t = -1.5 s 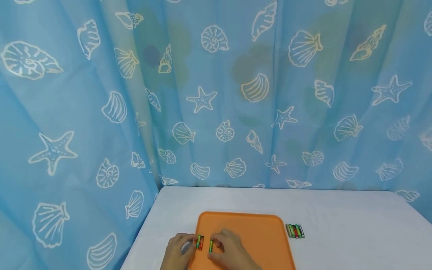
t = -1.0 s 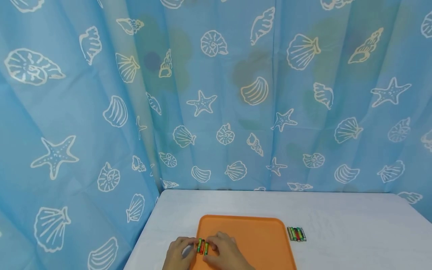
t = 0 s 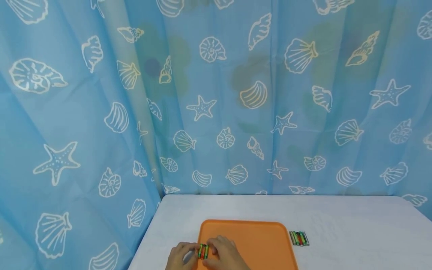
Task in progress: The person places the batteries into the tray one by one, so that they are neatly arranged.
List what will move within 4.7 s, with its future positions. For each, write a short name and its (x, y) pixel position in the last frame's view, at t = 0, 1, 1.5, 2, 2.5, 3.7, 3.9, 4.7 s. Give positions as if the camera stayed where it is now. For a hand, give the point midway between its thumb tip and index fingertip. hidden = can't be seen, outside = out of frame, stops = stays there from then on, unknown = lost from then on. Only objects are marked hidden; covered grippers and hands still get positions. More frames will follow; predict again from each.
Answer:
right hand: (208, 249) (243, 234) (258, 231) (273, 224) (290, 224) (303, 234) stops

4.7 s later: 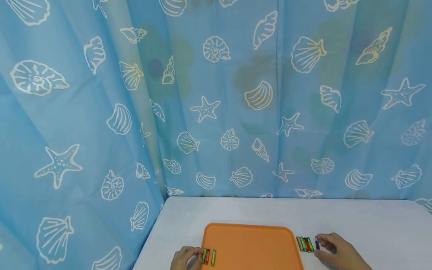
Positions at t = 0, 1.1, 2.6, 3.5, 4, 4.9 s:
dark blue battery: (317, 244) (298, 233) (259, 256) (250, 260) (239, 260) (224, 257)
right hand: (312, 241) (295, 230) (259, 251) (249, 261) (239, 260) (225, 257)

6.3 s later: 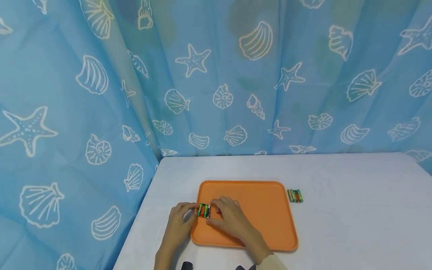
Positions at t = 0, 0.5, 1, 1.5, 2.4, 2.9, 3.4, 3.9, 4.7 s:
green battery: (300, 196) (300, 196) (300, 196) (301, 196) (302, 197) (304, 196) (305, 197) (291, 194) (257, 211)
right hand: (213, 210) (237, 200) (259, 196) (292, 188) (300, 196) (302, 195) (301, 196) (288, 193) (255, 209)

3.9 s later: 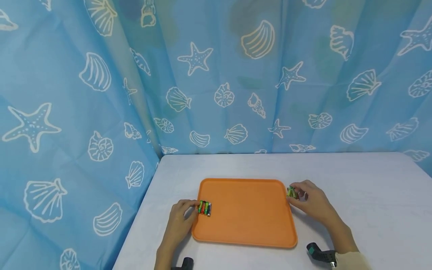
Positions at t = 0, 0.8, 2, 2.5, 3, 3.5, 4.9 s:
green battery: (291, 192) (257, 209) (229, 210) (220, 210) (212, 208) (234, 212) (234, 212)
right hand: (288, 191) (256, 207) (231, 208) (221, 209) (214, 208) (222, 202) (295, 189)

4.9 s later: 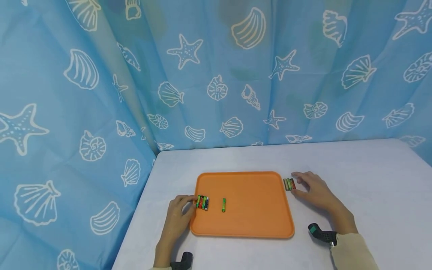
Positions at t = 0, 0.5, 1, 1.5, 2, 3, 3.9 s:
red and black battery: (293, 184) (294, 184) (294, 183) (298, 184) (288, 178) (250, 199) (234, 204)
right hand: (291, 180) (292, 182) (293, 182) (297, 183) (288, 178) (251, 200) (235, 204)

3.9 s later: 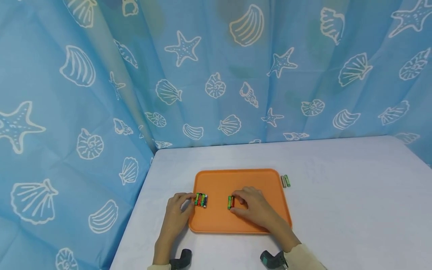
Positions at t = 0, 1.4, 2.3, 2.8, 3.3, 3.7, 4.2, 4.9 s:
green battery: (229, 202) (214, 202) stops
red and black battery: (233, 202) (217, 202) stops
right hand: (234, 201) (218, 201) (241, 190) (265, 178) (283, 177) (287, 180) stops

